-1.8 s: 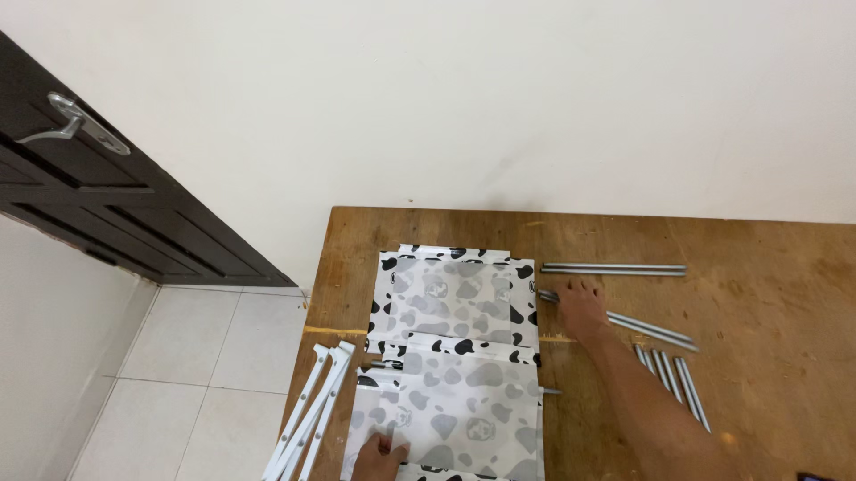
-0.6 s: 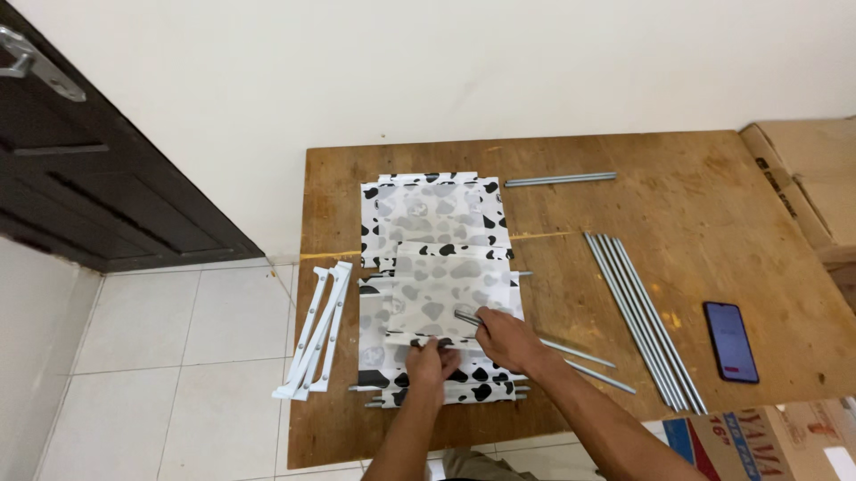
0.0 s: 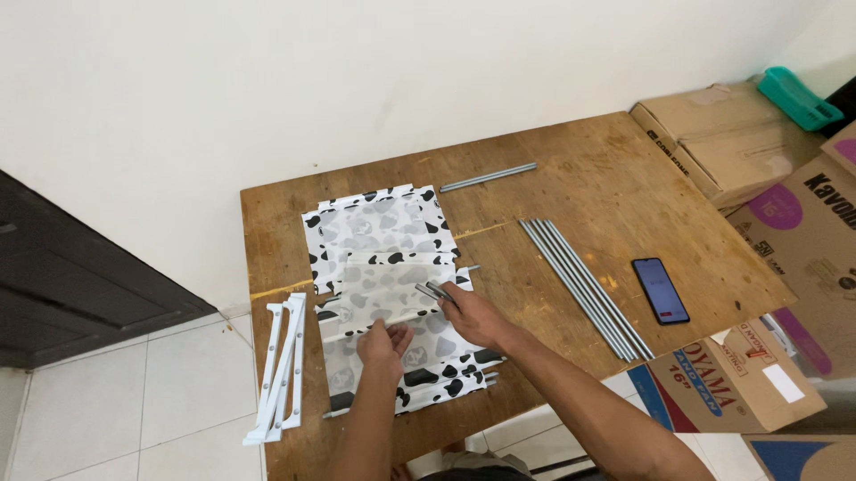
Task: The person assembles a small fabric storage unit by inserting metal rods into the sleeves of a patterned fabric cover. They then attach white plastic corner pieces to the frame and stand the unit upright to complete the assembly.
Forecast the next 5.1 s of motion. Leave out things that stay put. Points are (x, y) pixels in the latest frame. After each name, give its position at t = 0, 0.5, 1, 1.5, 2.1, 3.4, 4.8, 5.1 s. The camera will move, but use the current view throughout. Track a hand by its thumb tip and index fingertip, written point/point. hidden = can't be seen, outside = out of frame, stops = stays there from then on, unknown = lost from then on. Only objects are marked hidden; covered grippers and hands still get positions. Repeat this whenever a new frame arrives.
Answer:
short metal rod: (425, 290) (439, 294) (508, 304) (521, 295) (506, 308) (397, 327) (394, 327) (406, 345)
short metal rod: (439, 289) (464, 292) (469, 296) (512, 286) (473, 293) (514, 351) (473, 305) (504, 358)
left hand: (380, 320)/(388, 324) (384, 309)/(394, 312) (380, 309)/(390, 312) (393, 305)/(401, 312) (408, 307)/(400, 310) (416, 319)/(405, 322) (421, 321)/(411, 326) (425, 339)/(421, 341)
right hand: (441, 302)/(442, 302) (450, 301)/(448, 301) (455, 304)/(457, 310) (459, 310)/(448, 302) (476, 301)/(478, 302) (462, 301)/(472, 319) (455, 306)/(468, 322) (456, 304)/(463, 325)

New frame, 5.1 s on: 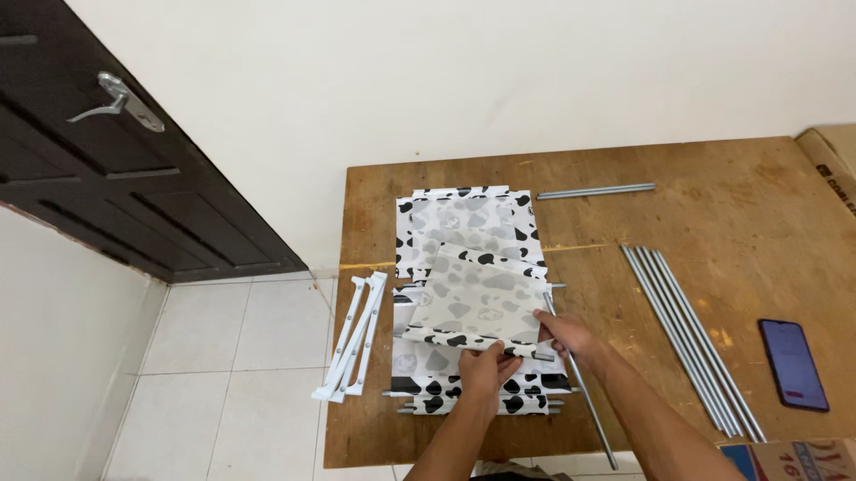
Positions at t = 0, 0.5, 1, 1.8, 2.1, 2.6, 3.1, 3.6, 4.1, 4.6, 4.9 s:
cow-print fabric panel: (481, 302) (486, 315) (487, 315) (493, 319) (490, 321) (491, 324) (486, 330) (486, 330) (487, 327) (482, 329) (480, 332)
short metal rod: (479, 343) (482, 372) hidden hidden hidden hidden hidden hidden hidden hidden hidden
short metal rod: (580, 382) (579, 368) (534, 313) (633, 307) (633, 301) (633, 292) (629, 297) (609, 288) (577, 276) (556, 281) (498, 288)
left hand: (500, 342)/(495, 343) (497, 368)/(497, 389) (497, 280)/(499, 243) (503, 282)/(505, 278) (503, 285)/(504, 283) (502, 290)/(503, 287) (510, 296)/(506, 287) (522, 288)/(519, 277) (524, 288)/(524, 279) (519, 290)/(518, 283) (532, 293)/(537, 284)
right hand: (537, 314)/(541, 337) (534, 322)/(534, 323) (527, 323)/(535, 323) (568, 283)/(568, 290) (565, 284)/(564, 290) (565, 284)/(562, 282) (550, 290)/(549, 284) (563, 298)/(556, 277) (584, 283)/(578, 273) (620, 283)/(612, 275) (575, 290)/(565, 276)

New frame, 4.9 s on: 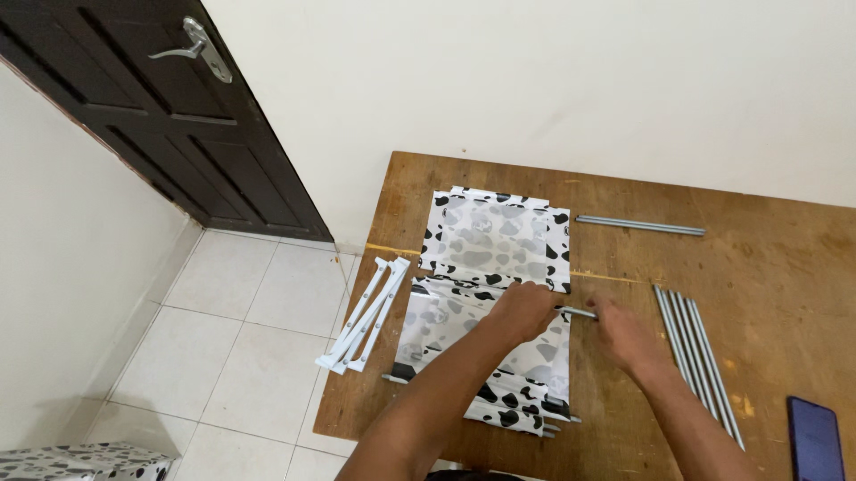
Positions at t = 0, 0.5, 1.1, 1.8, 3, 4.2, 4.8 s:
cow-print fabric panel: (494, 339) (495, 340) (498, 338) (495, 340) (500, 340) (485, 370) (489, 381)
short metal rod: (522, 301) (513, 297) (493, 292) (492, 292) (500, 276) (492, 303) hidden
left hand: (556, 314)/(563, 306) (545, 308)/(550, 301) (549, 312)/(559, 304) (550, 310)/(554, 299) (456, 398)/(468, 382) (485, 411)/(475, 382) (499, 365)/(490, 351)
right hand: (602, 322)/(594, 305) (604, 311)/(593, 323) (578, 306)/(569, 315) (564, 310)/(559, 302) (567, 291)/(564, 293) (536, 324)/(538, 302) (564, 292)/(566, 288)

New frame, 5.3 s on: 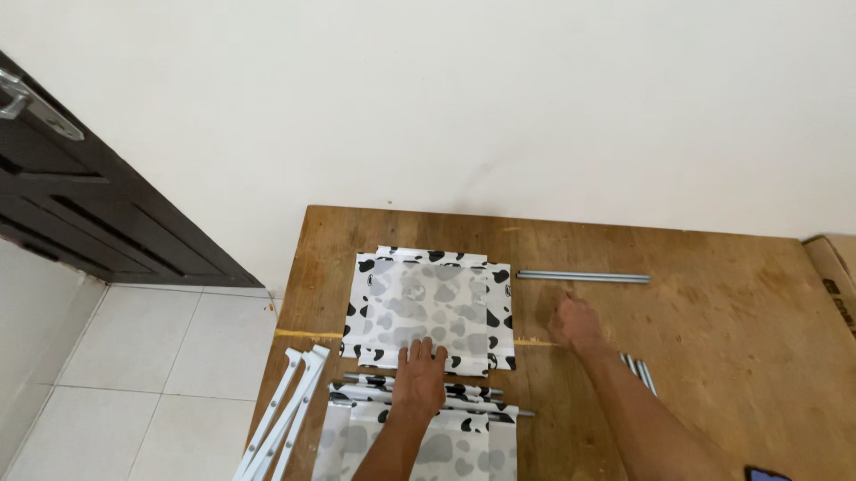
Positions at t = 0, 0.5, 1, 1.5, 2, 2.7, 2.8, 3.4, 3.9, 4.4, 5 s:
cow-print fabric panel: (425, 309) (425, 307) (429, 311) (420, 318) (401, 373) (399, 394) (399, 392) (406, 397) (406, 412) (403, 423) (402, 420)
short metal rod: (583, 279) (581, 283) (592, 325) (590, 358) (569, 469) outside outside outside outside (527, 470) (462, 466)
short metal rod: (583, 274) (581, 278) (589, 314) (579, 331) (556, 450) (561, 480) (561, 480) (498, 449) (500, 456) (507, 454) (550, 458)
left hand: (433, 382)/(438, 352) (430, 389)/(437, 352) (437, 371)/(440, 359) (423, 376)/(425, 370) (395, 432)/(395, 425) (394, 449)/(395, 442) (394, 449)/(394, 443) (408, 458)/(409, 453) (431, 480)/(437, 472) outside/(452, 480) outside
right hand: (555, 313)/(560, 300) (535, 298)/(534, 273) (548, 315)/(537, 296) (528, 340)/(519, 317) (489, 443)/(488, 428) (491, 465)/(489, 456) (491, 464)/(489, 457) (480, 477)/(487, 470) (486, 478)/(491, 480) (499, 470)/(502, 470) (528, 473)/outside

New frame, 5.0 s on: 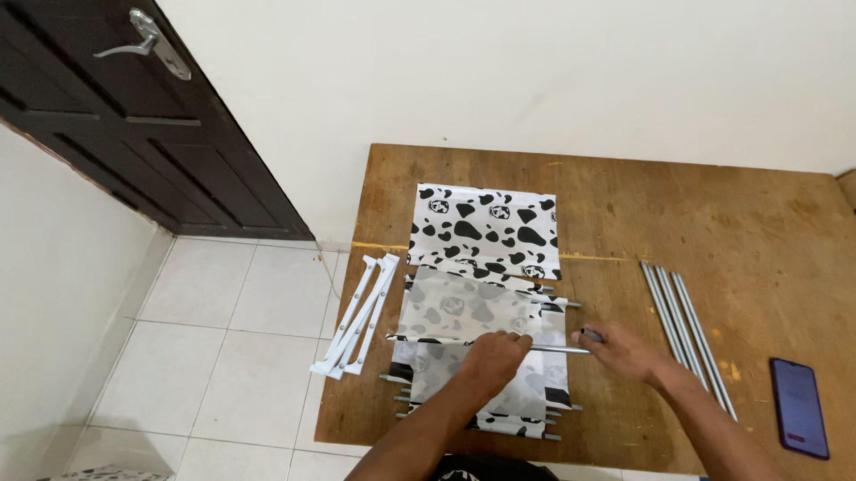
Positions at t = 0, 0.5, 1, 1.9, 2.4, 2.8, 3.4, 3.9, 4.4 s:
cow-print fabric panel: (465, 305) (471, 307) (480, 308) (483, 328) (480, 340) (483, 333) (498, 333) stops
short metal rod: (515, 346) (492, 336) (474, 339) (476, 388) (473, 397) (477, 392) hidden hidden hidden
short metal rod: (593, 335) (582, 329) (559, 331) (625, 341) (598, 300) (582, 289) (592, 295) (627, 318) (636, 314)
left hand: (511, 354)/(518, 350) (491, 340)/(492, 333) (500, 351)/(509, 343) (508, 397)/(503, 384) (498, 382)/(490, 376) (487, 379)/(480, 367) (505, 298)/(509, 284) (507, 299)/(505, 290) (504, 297)/(501, 292)
right hand: (575, 337)/(590, 355) (563, 327)/(567, 341) (541, 329)/(550, 342) (565, 329)/(565, 326) (543, 299)/(530, 279) (527, 289)/(521, 277) (535, 299)/(538, 280) (577, 297)/(568, 293) (575, 301)/(569, 296)

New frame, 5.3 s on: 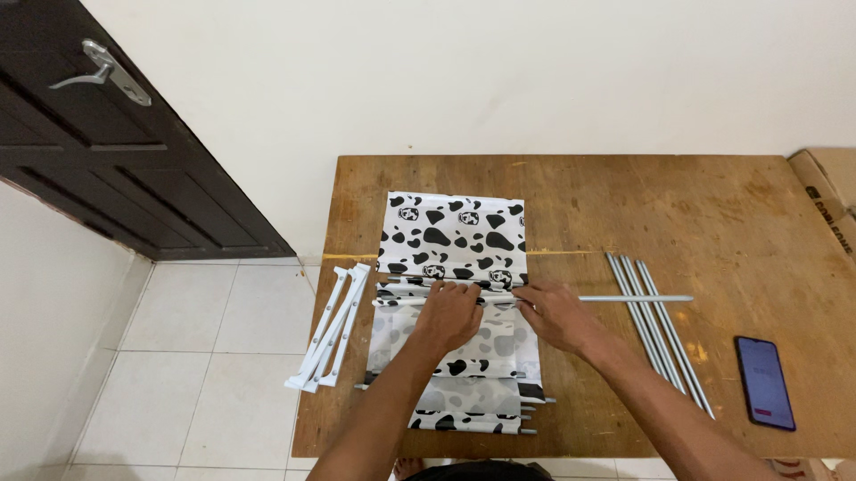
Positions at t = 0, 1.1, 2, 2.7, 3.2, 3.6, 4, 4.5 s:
cow-print fabric panel: (455, 335) (451, 333) (450, 329) (452, 329) (453, 316) (456, 320) (453, 348) (453, 354)
short metal rod: hidden hidden hidden hidden (448, 371) (445, 376) (450, 410) (449, 417)
short metal rod: (602, 298) (531, 295) (459, 292) (450, 291) (463, 268) (463, 266) (456, 287) (451, 297)
left hand: (477, 306)/(472, 301) (486, 306)/(482, 298) (487, 302)/(481, 293) (489, 303)/(488, 295) (463, 388)/(470, 361) (455, 391)/(461, 375) (463, 418)/(468, 405) (476, 426)/(470, 399)
right hand: (519, 305)/(516, 293) (532, 302)/(529, 285) (541, 297)/(543, 292) (522, 302)/(520, 304) (537, 285)/(530, 295) (534, 278)/(527, 284) (523, 286)/(519, 293) (515, 294)/(519, 297)

